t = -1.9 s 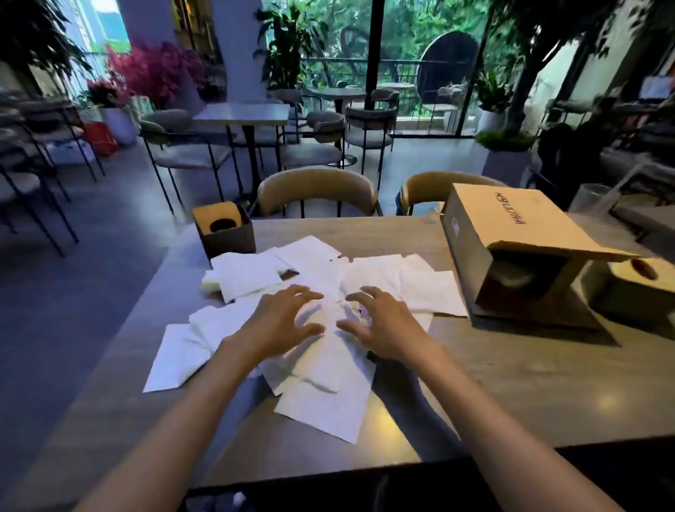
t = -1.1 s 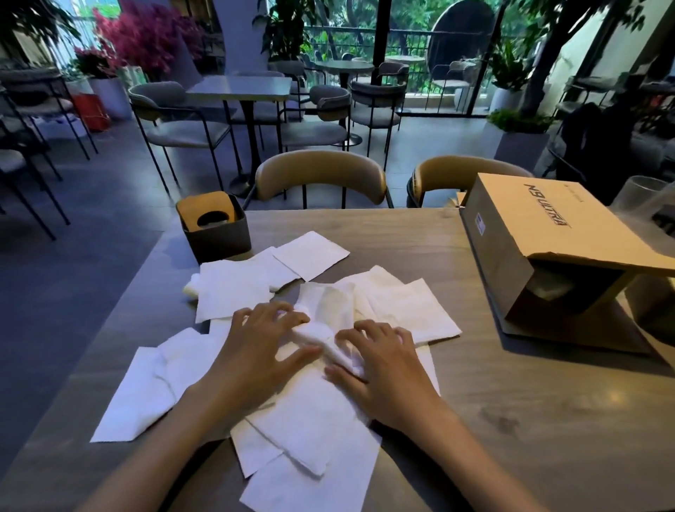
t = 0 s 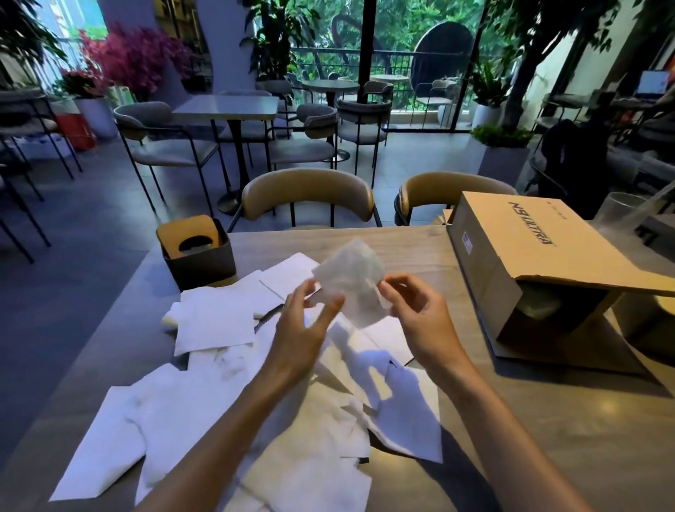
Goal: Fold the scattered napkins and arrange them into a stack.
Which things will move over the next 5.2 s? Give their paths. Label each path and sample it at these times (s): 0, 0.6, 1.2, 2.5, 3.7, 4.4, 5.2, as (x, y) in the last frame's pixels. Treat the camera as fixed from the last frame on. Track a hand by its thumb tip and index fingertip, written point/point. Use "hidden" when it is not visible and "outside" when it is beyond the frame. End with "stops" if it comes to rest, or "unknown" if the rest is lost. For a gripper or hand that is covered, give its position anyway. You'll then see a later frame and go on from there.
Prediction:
white paper napkin: (351, 282) (368, 251) (350, 267) hidden hidden hidden hidden
white paper napkin: (290, 276) (290, 276) (296, 258) (349, 256) stops
left hand: (339, 294)/(327, 281) (338, 273)/(332, 259) (310, 272)/(309, 271) (333, 280)/(332, 258) (329, 277)/(333, 261) (334, 283)/(336, 269) (334, 284)/(337, 269)
right hand: (382, 286)/(375, 287) (387, 254)/(390, 258) (370, 265)/(379, 261) (372, 250)/(373, 247) (366, 261)/(366, 254) (367, 263)/(372, 256) (369, 269)/(373, 258)

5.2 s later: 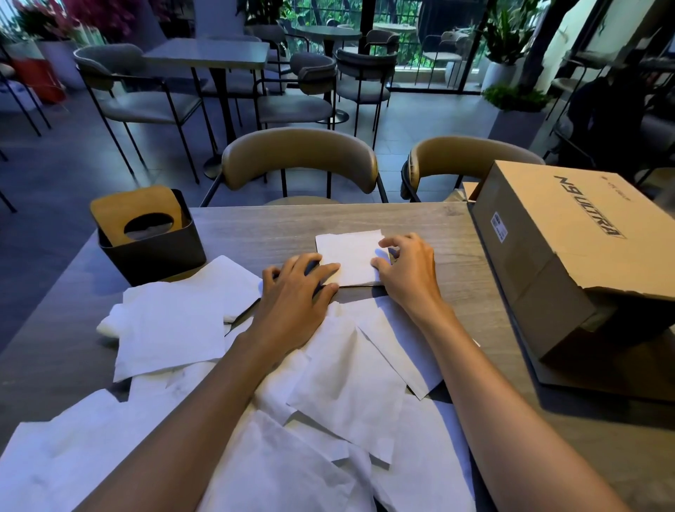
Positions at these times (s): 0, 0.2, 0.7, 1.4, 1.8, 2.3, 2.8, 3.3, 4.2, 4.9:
white paper napkin: (351, 258) (349, 257) (343, 269) (343, 269) (343, 269) hidden hidden hidden hidden hidden
white paper napkin: (231, 286) (231, 286) (230, 298) (318, 234) (362, 231) (359, 245) (356, 253) (341, 250) (320, 238) hidden
white paper napkin: (397, 341) (397, 341) (397, 341) (397, 341) (397, 341) (397, 341) (397, 341) (397, 341) (385, 267) (336, 243)
left hand: (332, 280)/(336, 260) (332, 280)/(337, 261) (257, 265)/(247, 268) (290, 225)/(288, 222) (332, 231)/(328, 216) (329, 238)/(329, 219) (330, 255)/(330, 228) (322, 256)/(333, 235) (367, 263)/(360, 258) (317, 243)/(307, 223)
right hand: (376, 259)/(380, 244) (386, 260)/(373, 263) (336, 250)/(328, 245) (334, 220)/(331, 216) (372, 217)/(368, 211) (383, 244)/(396, 230) (380, 256)/(384, 244) (377, 258)/(373, 265) (418, 236)/(425, 238) (356, 234)/(364, 231)

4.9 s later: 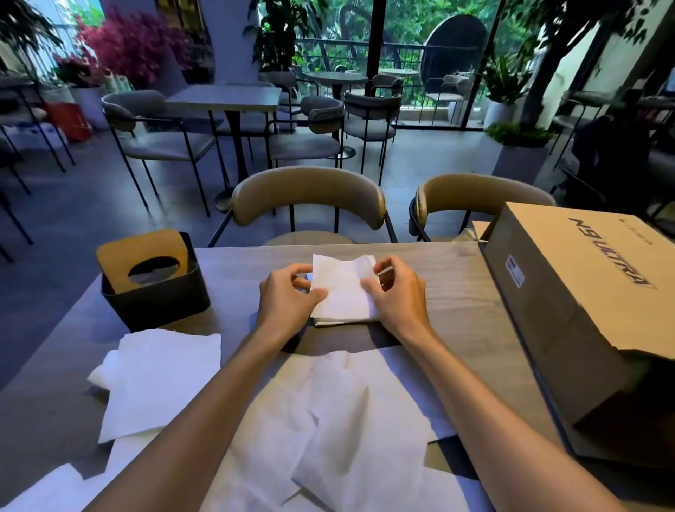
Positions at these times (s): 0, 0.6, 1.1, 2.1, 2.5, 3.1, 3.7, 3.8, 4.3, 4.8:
white paper napkin: (344, 287) (341, 291) (339, 294) (346, 330) hidden hidden hidden hidden hidden hidden
white paper napkin: (361, 443) (361, 443) (361, 443) (353, 440) (339, 372) (356, 294) (357, 309) (355, 312) (352, 319) (350, 344)
left hand: (325, 288)/(314, 266) (327, 294)/(318, 259) (325, 299)/(333, 278) (309, 410)/(309, 412) (313, 360)/(311, 373) (321, 301)/(316, 286) (318, 308)/(324, 288) (317, 307)/(318, 281) (316, 312)/(321, 261) (328, 322)/(334, 293)
right hand: (365, 277)/(373, 275) (361, 282)/(368, 270) (358, 283)/(351, 282) (367, 370)/(380, 371) (384, 311)/(388, 311) (384, 277)/(386, 284) (374, 290)/(380, 299) (372, 292)/(378, 300) (370, 306)/(374, 274) (380, 311)/(370, 290)

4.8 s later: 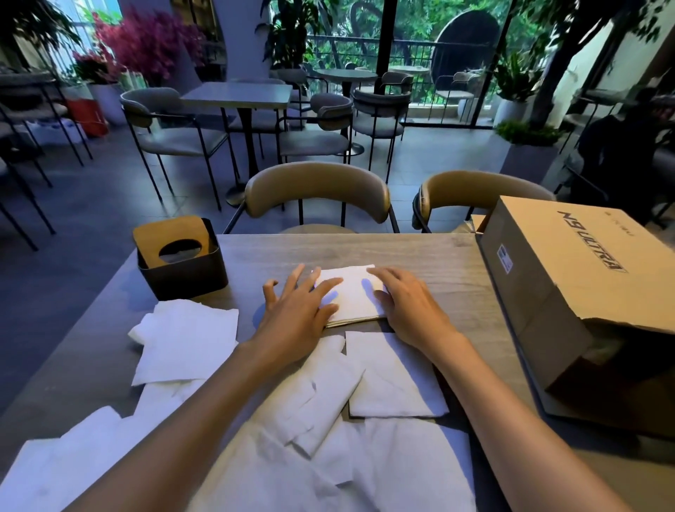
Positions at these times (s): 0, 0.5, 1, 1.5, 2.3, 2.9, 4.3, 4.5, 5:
white paper napkin: (349, 293) (326, 406) (326, 406) hidden hidden hidden hidden hidden hidden
white paper napkin: (392, 375) (400, 372) (372, 283) (353, 282) (350, 288) (344, 293) (322, 314) stops
white paper napkin: (298, 393) (298, 393) (298, 393) (298, 393) (298, 393) (298, 393) (333, 361) (360, 342) (356, 297)
left hand: (333, 298)/(339, 274) (361, 345)/(361, 317) (335, 290)/(337, 281) (325, 278)/(322, 270) (327, 283)/(314, 258) (334, 300)/(337, 275) (312, 346)/(313, 319) (331, 359)/(328, 332) (322, 302)/(313, 284)
right hand: (380, 291)/(371, 272) (417, 350)/(436, 362) (399, 263)/(415, 254) (367, 265)/(381, 263) (365, 274)/(375, 266) (366, 283)/(363, 264) (355, 324)/(359, 327) (378, 281)/(380, 290) (395, 274)/(392, 276)

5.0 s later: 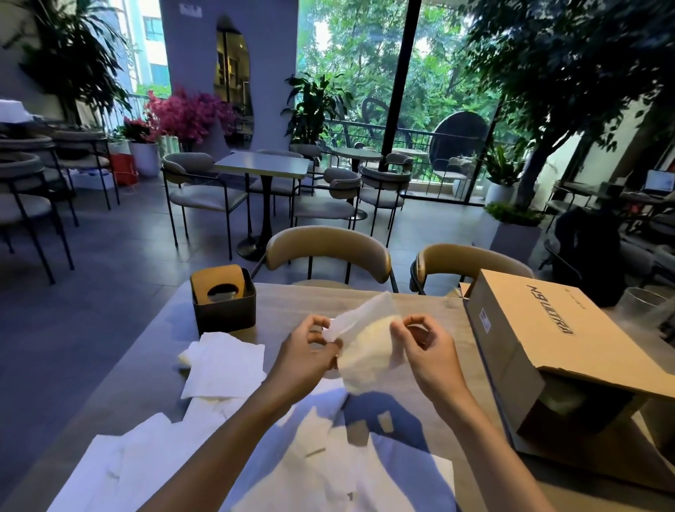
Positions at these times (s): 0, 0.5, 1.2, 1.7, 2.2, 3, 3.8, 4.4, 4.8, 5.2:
white paper napkin: (366, 338) (357, 325) (356, 334) (353, 340) (356, 340) (354, 338) (356, 337) (360, 332) hidden hidden
white paper napkin: (338, 394) (338, 394) (338, 394) (338, 394) (338, 394) (338, 394) (338, 394) (336, 385) (353, 329) (370, 331)
left hand: (341, 340)/(334, 326) (343, 322)/(331, 302) (341, 329)/(340, 311) (344, 338)/(337, 311) (341, 346)/(354, 324) (351, 343)/(348, 318) (334, 319)/(335, 305) (335, 371)/(330, 374) (320, 329)/(324, 323) (348, 319)/(347, 310)
right hand: (396, 322)/(394, 324) (382, 311)/(385, 314) (379, 323)/(383, 331) (373, 331)/(379, 336) (381, 329)/(384, 331) (367, 336)/(364, 317) (380, 319)/(384, 304) (350, 356)/(355, 360) (374, 340)/(380, 337) (388, 311)/(386, 312)

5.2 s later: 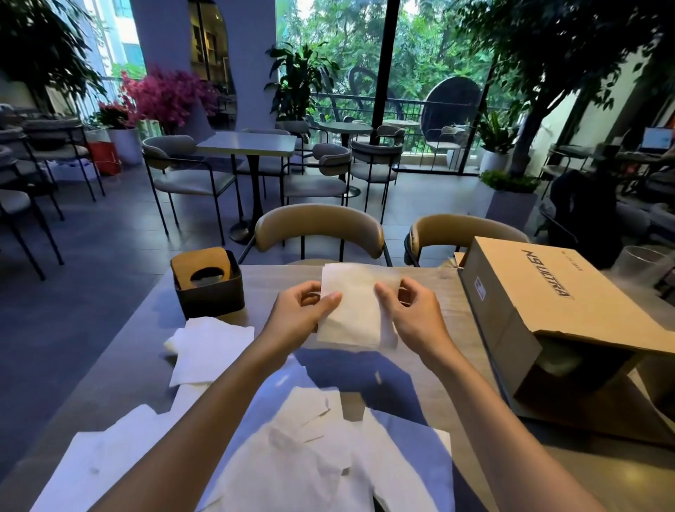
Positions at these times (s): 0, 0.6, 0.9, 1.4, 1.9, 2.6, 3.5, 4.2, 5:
left hand: (336, 294)/(335, 286) (335, 292)/(330, 282) (341, 301)/(336, 287) (341, 307)/(333, 289) (340, 313)/(328, 297) (335, 314)/(323, 293) (352, 297)/(347, 276) (352, 307)/(343, 286) (343, 368)/(347, 371)
right hand: (378, 284)/(377, 285) (362, 282)/(366, 290) (362, 284)/(365, 291) (362, 286)/(369, 293) (364, 295)/(372, 300) (368, 291)/(370, 291) (361, 300)/(352, 283) (369, 307)/(373, 283) (407, 412)/(422, 404)

